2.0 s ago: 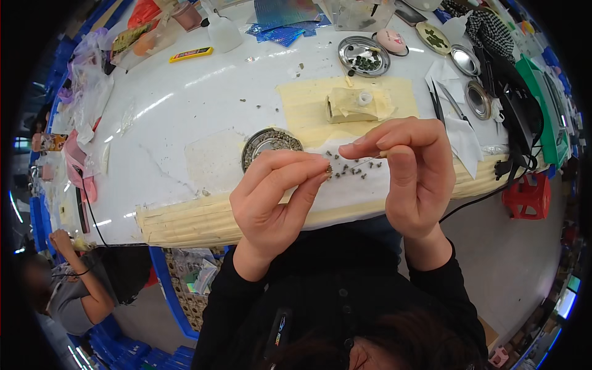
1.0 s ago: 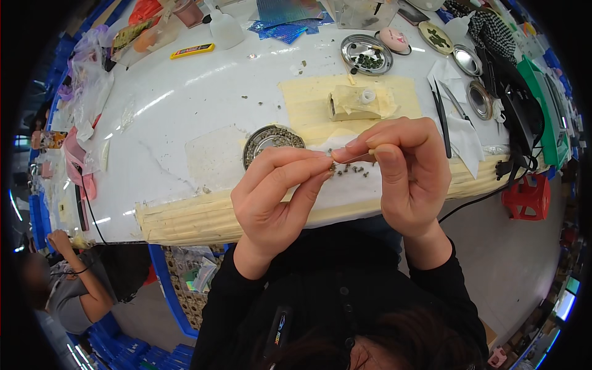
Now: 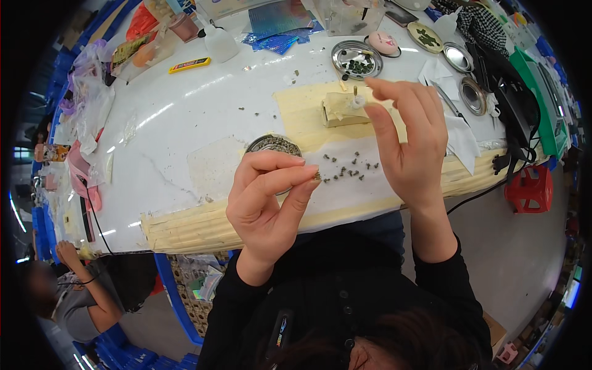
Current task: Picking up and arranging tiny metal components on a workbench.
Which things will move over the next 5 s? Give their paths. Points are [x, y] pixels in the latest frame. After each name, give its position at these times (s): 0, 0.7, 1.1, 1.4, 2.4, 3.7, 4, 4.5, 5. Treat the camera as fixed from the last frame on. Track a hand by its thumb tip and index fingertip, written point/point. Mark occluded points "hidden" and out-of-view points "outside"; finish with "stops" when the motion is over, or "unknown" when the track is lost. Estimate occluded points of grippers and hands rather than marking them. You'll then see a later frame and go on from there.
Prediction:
tiny metal component: [317, 176] [326, 171] [333, 178] [336, 180] [337, 182] [334, 176] stops
left hand: [313, 180]/[309, 168] [315, 177]/[319, 165] [323, 181]/[324, 174] [328, 187]/[328, 174] [326, 189]/[328, 175] [324, 180]/[324, 170] [315, 179]/[319, 167] [327, 183]/[326, 174] [323, 179]/[325, 167]
right hand: [362, 102]/[369, 92] [333, 172]/[337, 169] [340, 176]/[334, 176] [341, 176]/[335, 175] [343, 174]/[333, 179] [343, 174]/[338, 171] [334, 179]/[336, 169] [343, 173]/[335, 173] [339, 175]/[341, 170]

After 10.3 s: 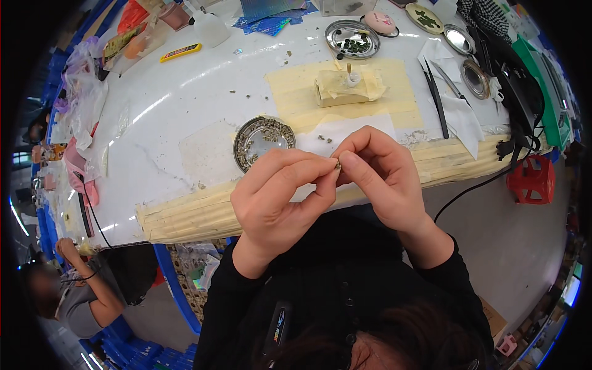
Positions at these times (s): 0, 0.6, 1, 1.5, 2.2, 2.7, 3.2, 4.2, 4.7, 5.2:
tiny metal component: [338, 166] [339, 166] [339, 166] [340, 164] [340, 161] [341, 163] [341, 162] [342, 160] [344, 163] [344, 181]
left hand: [324, 170]/[325, 160] [317, 159]/[322, 148] [326, 169]/[327, 159] [328, 169]/[326, 157] [327, 167]/[326, 157] [329, 167]/[330, 157] [324, 163]/[326, 148] [331, 168]/[329, 156] [332, 168]/[332, 159] [328, 162]/[327, 153]

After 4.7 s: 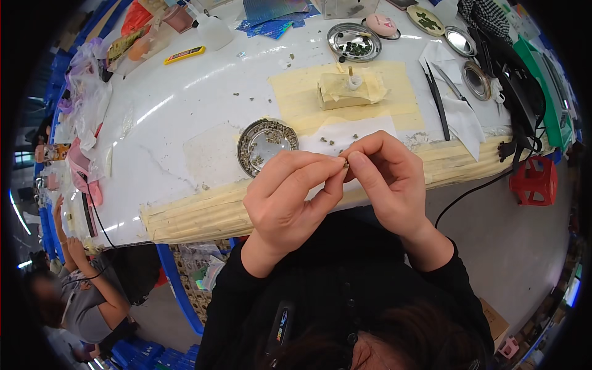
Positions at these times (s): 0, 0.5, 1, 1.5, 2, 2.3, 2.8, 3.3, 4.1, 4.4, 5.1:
tiny metal component: [346, 165] [346, 182] [346, 198] [348, 192] [350, 186] [361, 187] [373, 184] [357, 185] [340, 188] [342, 197] hidden
left hand: [335, 170]/[335, 161] [331, 164]/[330, 154] [333, 204]/[337, 193] [333, 194]/[337, 182] [337, 187]/[343, 180] [348, 191]/[353, 182] [360, 188]/[366, 179] [345, 190]/[345, 181] [328, 194]/[328, 187] [329, 202]/[330, 196] [332, 189]/[330, 185]
right hand: [345, 162]/[346, 160] [344, 166]/[348, 153] [351, 197]/[350, 196] [347, 191]/[352, 188] [356, 185]/[359, 179] [370, 184]/[364, 183] [378, 185]/[373, 181] [361, 183]/[357, 182] [344, 190]/[346, 184] [348, 193]/[343, 193] [349, 196]/[345, 183]

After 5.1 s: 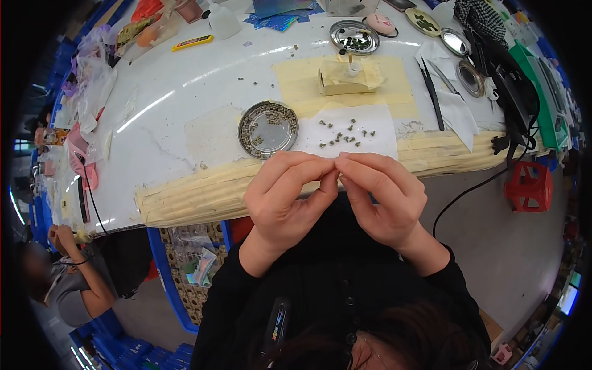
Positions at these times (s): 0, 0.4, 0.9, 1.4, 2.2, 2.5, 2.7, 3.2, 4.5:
tiny metal component: hidden hidden [343, 169] [343, 167] [347, 167] [339, 152] [335, 145] [325, 127] [325, 127]
left hand: [329, 169]/[328, 162] [329, 169]/[327, 161] [331, 175]/[336, 165] [332, 171]/[332, 162] [337, 174]/[336, 163] [339, 169]/[340, 155] [338, 164]/[337, 150] [306, 139]/[305, 128] [259, 146]/[254, 139]
right hand: [345, 176]/[343, 158] [347, 173]/[343, 154] [347, 170]/[348, 170] [347, 168]/[350, 165] [353, 165]/[349, 166] [356, 159]/[359, 156] [353, 151]/[357, 147] [372, 128]/[375, 127] [373, 126]/[377, 126]

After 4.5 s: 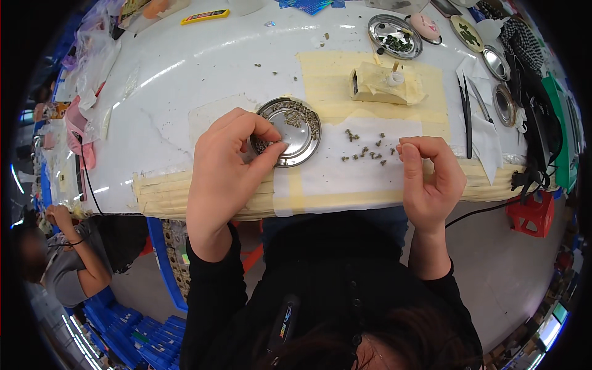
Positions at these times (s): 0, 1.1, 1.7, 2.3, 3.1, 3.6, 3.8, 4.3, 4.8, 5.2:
tiny metal component: hidden [289, 136] [330, 173] [337, 173] [349, 167] [353, 168] [354, 169] [356, 168] stops
left hand: [272, 146]/[268, 138] [280, 141]/[280, 108] [318, 178]/[312, 121] [322, 172]/[321, 133] [336, 174]/[325, 127] [339, 181]/[343, 160] [343, 180]/[348, 161] [343, 184]/[343, 163] [345, 180]/[344, 164] [351, 182]/[348, 163]
right hand: [402, 144]/[407, 145] [349, 170]/[355, 168] [338, 175]/[341, 167] [345, 175]/[343, 163] [355, 166]/[361, 157] [356, 168]/[365, 161] [356, 168]/[364, 161] [357, 167]/[366, 161] [357, 167]/[365, 161] [359, 165]/[371, 160]

